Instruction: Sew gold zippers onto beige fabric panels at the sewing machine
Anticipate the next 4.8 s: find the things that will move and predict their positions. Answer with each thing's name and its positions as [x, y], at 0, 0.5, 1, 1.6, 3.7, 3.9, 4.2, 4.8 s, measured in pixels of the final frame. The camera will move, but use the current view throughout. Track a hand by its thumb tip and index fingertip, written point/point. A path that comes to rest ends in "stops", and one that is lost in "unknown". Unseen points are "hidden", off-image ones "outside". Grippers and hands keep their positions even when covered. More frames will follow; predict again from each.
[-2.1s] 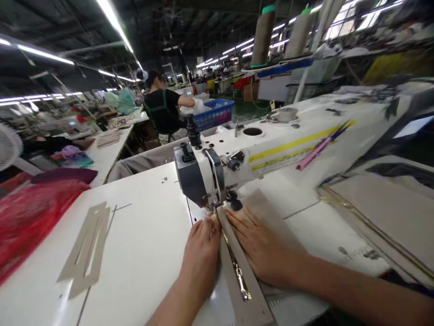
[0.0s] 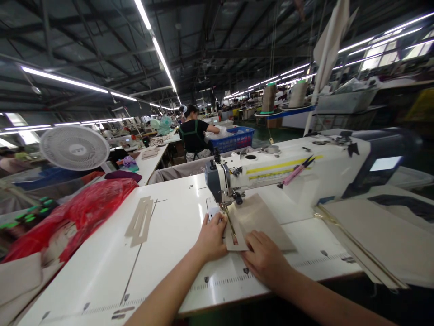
beige fabric panel with gold zipper: [251, 222] [253, 224] [252, 222] [248, 214] [241, 214] [240, 210] [244, 210] [249, 204]
left hand: [235, 242]/[230, 219] [228, 238]/[236, 233] [228, 236]/[236, 230] [226, 222]/[232, 222] [235, 234]/[235, 240] [234, 240]/[235, 243] [229, 236]/[233, 227] [230, 225]/[233, 222]
right hand: [243, 246]/[245, 255] [244, 251]/[238, 257] [242, 249]/[236, 251] [237, 232]/[232, 236] unknown

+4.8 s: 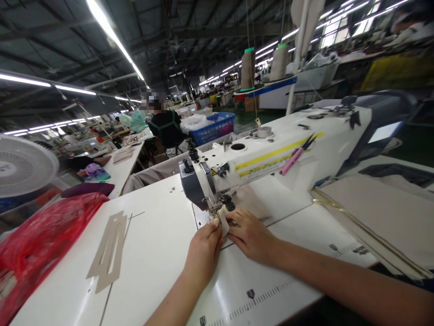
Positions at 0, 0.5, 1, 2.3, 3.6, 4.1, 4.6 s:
beige fabric panel with gold zipper: [241, 205] [236, 207] [241, 205] [239, 201] [238, 234] [250, 229] [258, 239]
left hand: [222, 237]/[226, 232] [218, 240]/[224, 235] [219, 232]/[223, 230] [215, 225]/[218, 228] [207, 238]/[216, 257] [267, 265]/[274, 256] [212, 233]/[217, 228]
right hand: [229, 234]/[227, 236] [235, 229]/[230, 229] [228, 225]/[219, 224] [222, 220]/[218, 225] unknown

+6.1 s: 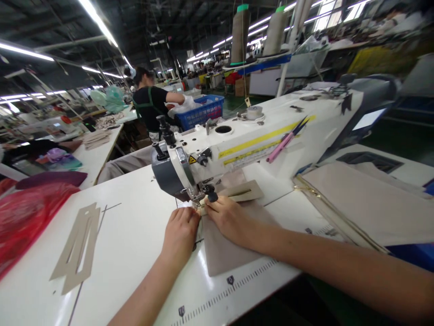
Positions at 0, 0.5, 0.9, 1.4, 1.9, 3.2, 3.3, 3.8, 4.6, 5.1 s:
beige fabric panel with gold zipper: [236, 226] [233, 229] [230, 225] [228, 226] [212, 250] [234, 237] [235, 237] [236, 238] [236, 237] [235, 235]
left hand: [199, 218]/[200, 215] [198, 214]/[200, 214] [198, 212]/[199, 213] [194, 214]/[196, 215] [201, 238]/[208, 225] [195, 255]/[204, 254] [197, 259]/[208, 250] [201, 237]/[208, 225] [201, 237]/[208, 222] [198, 240]/[207, 228]
right hand: [207, 212]/[206, 211] [207, 208]/[207, 211] [209, 206]/[204, 211] [208, 208]/[207, 207] [228, 240]/[230, 254] unknown

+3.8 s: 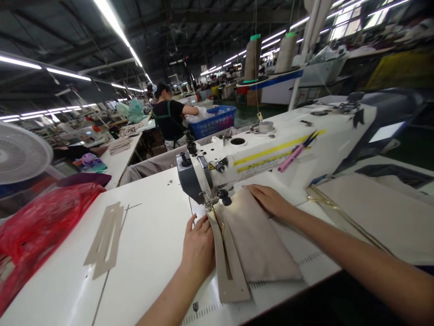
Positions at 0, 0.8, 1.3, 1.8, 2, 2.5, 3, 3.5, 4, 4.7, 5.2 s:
beige fabric panel with gold zipper: [248, 243] [249, 241] [247, 239] [245, 250] [244, 254] [240, 240] [242, 225] [239, 221] [234, 216] [234, 224] [238, 213]
left hand: [214, 238]/[221, 228] [214, 238]/[221, 225] [212, 240]/[220, 230] [210, 236]/[222, 223] [212, 235]/[222, 225] [210, 228]/[219, 223] [211, 235]/[220, 229] [212, 230]/[219, 225] [209, 224]/[215, 222] stops
right hand: [250, 190]/[241, 189] [252, 196]/[246, 201] [244, 193]/[245, 195] [227, 228]/[217, 214] [227, 228]/[217, 214] [225, 221]/[216, 217] [229, 257]/[218, 254] [226, 245]/[218, 245] [220, 227]/[219, 228] [219, 216]/[218, 216] [225, 242]/[213, 230]

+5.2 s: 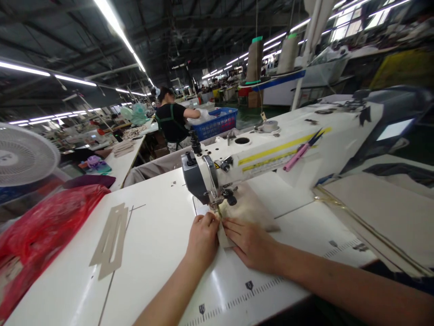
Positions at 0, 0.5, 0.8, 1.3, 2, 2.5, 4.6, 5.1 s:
beige fabric panel with gold zipper: [243, 214] [239, 203] [238, 202] [240, 203] [238, 201] [236, 202] [251, 230] [252, 222]
left hand: [213, 227]/[222, 222] [211, 230]/[218, 220] [217, 224]/[218, 227] [214, 223]/[218, 226] [215, 223]/[220, 222] [214, 217]/[218, 218] [222, 246]/[222, 259] [265, 260]/[271, 246]
right hand: [231, 243]/[218, 231] [226, 216]/[221, 221] [226, 222]/[223, 225] [225, 220]/[217, 220] [227, 218]/[216, 217] [224, 212]/[220, 216] [244, 186]/[247, 192] unknown

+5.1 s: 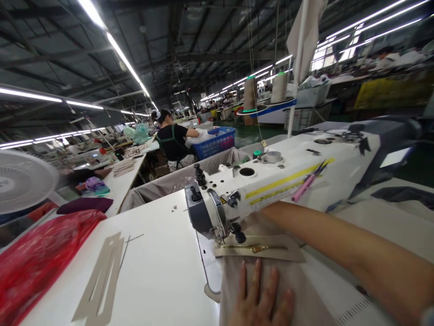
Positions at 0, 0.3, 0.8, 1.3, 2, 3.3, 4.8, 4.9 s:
beige fabric panel with gold zipper: [264, 258] [264, 261] [263, 267] [266, 270] [261, 264] outside outside outside
left hand: [285, 312]/[291, 292] [279, 303]/[285, 294] [222, 257]/[228, 257] [223, 254]/[227, 254] [222, 252]/[226, 254] [252, 324]/[247, 302] outside outside

